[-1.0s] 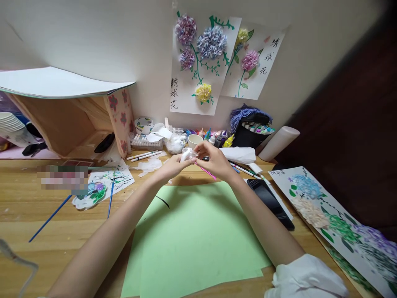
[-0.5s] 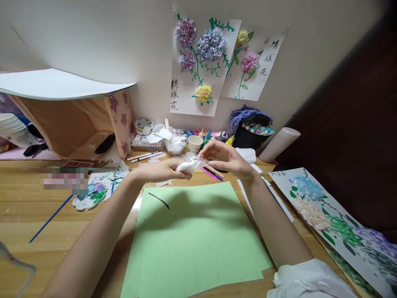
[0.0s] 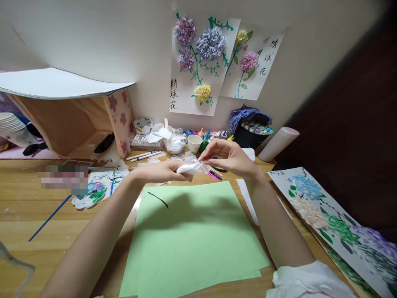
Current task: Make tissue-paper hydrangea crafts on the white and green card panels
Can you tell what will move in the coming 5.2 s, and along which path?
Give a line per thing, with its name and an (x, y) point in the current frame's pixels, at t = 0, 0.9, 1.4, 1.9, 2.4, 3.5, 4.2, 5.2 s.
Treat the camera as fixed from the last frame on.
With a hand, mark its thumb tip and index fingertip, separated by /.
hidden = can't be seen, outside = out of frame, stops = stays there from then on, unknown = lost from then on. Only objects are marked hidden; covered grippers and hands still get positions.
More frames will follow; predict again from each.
white clay lump: (186, 169) (187, 172) (207, 160) (204, 151) (190, 155) hidden hidden (182, 156)
clear plastic clay wrapper: (195, 166) (191, 169) (192, 163) (194, 164) hidden (187, 162) (183, 162) (183, 156)
left hand: (189, 181)/(186, 182) (190, 183)/(187, 183) (200, 166)/(193, 180) (191, 153)/(188, 156) (199, 152)/(199, 159) (186, 154)/(191, 151) (184, 172)/(183, 157) (184, 159)/(182, 162)
right hand: (205, 163)/(207, 157) (197, 175)/(191, 172) (212, 155)/(212, 159) (200, 155)/(200, 153) (193, 165)/(190, 159) (196, 145)/(195, 153) (188, 163)/(188, 163) (188, 158)/(187, 160)

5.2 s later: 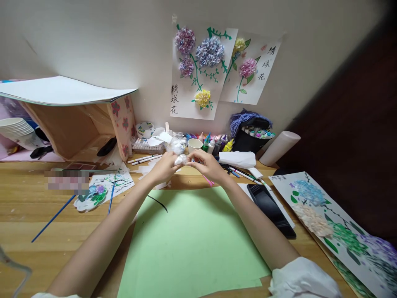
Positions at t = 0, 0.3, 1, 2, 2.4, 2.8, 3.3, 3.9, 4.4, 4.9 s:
white clay lump: (181, 160) (183, 165) (186, 166) (187, 161) (189, 160) (193, 162) (189, 164) (186, 162) (198, 152) (194, 157)
clear plastic clay wrapper: (182, 160) (185, 165) (188, 166) (188, 159) (191, 158) (193, 160) (189, 160) hidden hidden hidden
left hand: (183, 163)/(181, 166) (190, 168)/(186, 171) (192, 169)/(190, 172) (195, 164)/(195, 161) (196, 163)/(191, 165) (197, 164)/(192, 175) (191, 160)/(193, 164) (193, 157)/(198, 158) (183, 139)/(205, 157) (194, 155)/(198, 160)
right hand: (187, 162)/(187, 164) (190, 165)/(185, 160) (193, 166)/(192, 166) (201, 156)/(196, 159) (200, 160)/(196, 165) (205, 155)/(205, 161) (196, 163)/(193, 159) (188, 166)/(192, 154) (197, 153)/(188, 144) (192, 161)/(184, 152)

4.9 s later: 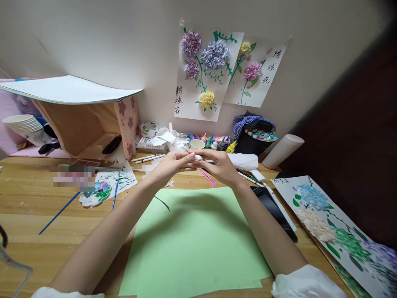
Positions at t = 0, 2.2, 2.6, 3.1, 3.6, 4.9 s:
white clay lump: (198, 157) hidden (174, 189) (159, 205) (173, 198) hidden
right hand: (196, 161)/(188, 152) (168, 183)/(158, 157) (171, 194)/(164, 177) (158, 211)/(148, 201) (167, 204)/(166, 198) (160, 220)/(153, 203)

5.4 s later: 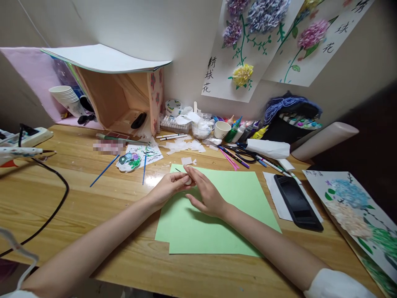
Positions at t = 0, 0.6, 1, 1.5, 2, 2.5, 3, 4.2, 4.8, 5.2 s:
white clay lump: (189, 180) hidden hidden hidden (198, 168) hidden hidden (192, 190) stops
left hand: (192, 180)/(195, 178) (188, 172)/(210, 178) (181, 165)/(207, 174) (172, 158)/(199, 165) (180, 174)/(179, 172) (180, 180)/(179, 180) stops
right hand: (188, 194)/(188, 168) (187, 191)/(178, 175) (189, 189)/(180, 172) (192, 190)/(179, 180) (194, 171)/(192, 169) (195, 193)/(184, 183) (195, 198)/(185, 183) (200, 203)/(188, 187) (201, 204)/(188, 189) (203, 199)/(190, 185)

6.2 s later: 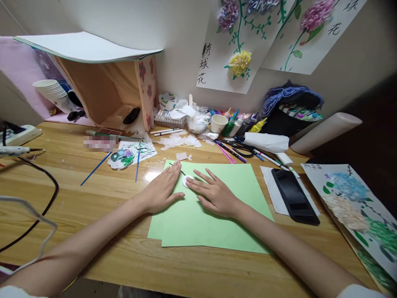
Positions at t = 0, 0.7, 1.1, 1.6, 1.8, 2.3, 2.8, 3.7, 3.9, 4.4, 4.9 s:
right hand: (199, 197)/(185, 184) (195, 199)/(183, 183) (199, 192)/(187, 179) (198, 196)/(186, 182) (196, 200)/(184, 185) (192, 206)/(179, 186) (194, 206)/(181, 192) (202, 193)/(188, 184) (199, 194)/(186, 181) (193, 200)/(182, 182) (193, 212)/(179, 193)

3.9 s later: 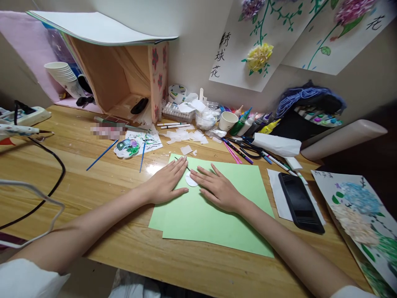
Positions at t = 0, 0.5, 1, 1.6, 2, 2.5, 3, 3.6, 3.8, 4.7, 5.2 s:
white clay lump: (191, 180) (190, 181) (193, 175) (191, 178) (192, 179) (191, 179) (191, 181) hidden hidden (199, 180) (198, 175)
right hand: (202, 190)/(190, 175) (196, 195)/(186, 176) (196, 207)/(182, 187) (202, 195)/(190, 185) (208, 190)/(196, 184) (203, 197)/(190, 183) (195, 198)/(187, 175) (193, 202)/(184, 179) (194, 200)/(184, 178) (209, 181)/(199, 171) (217, 170)/(208, 162)

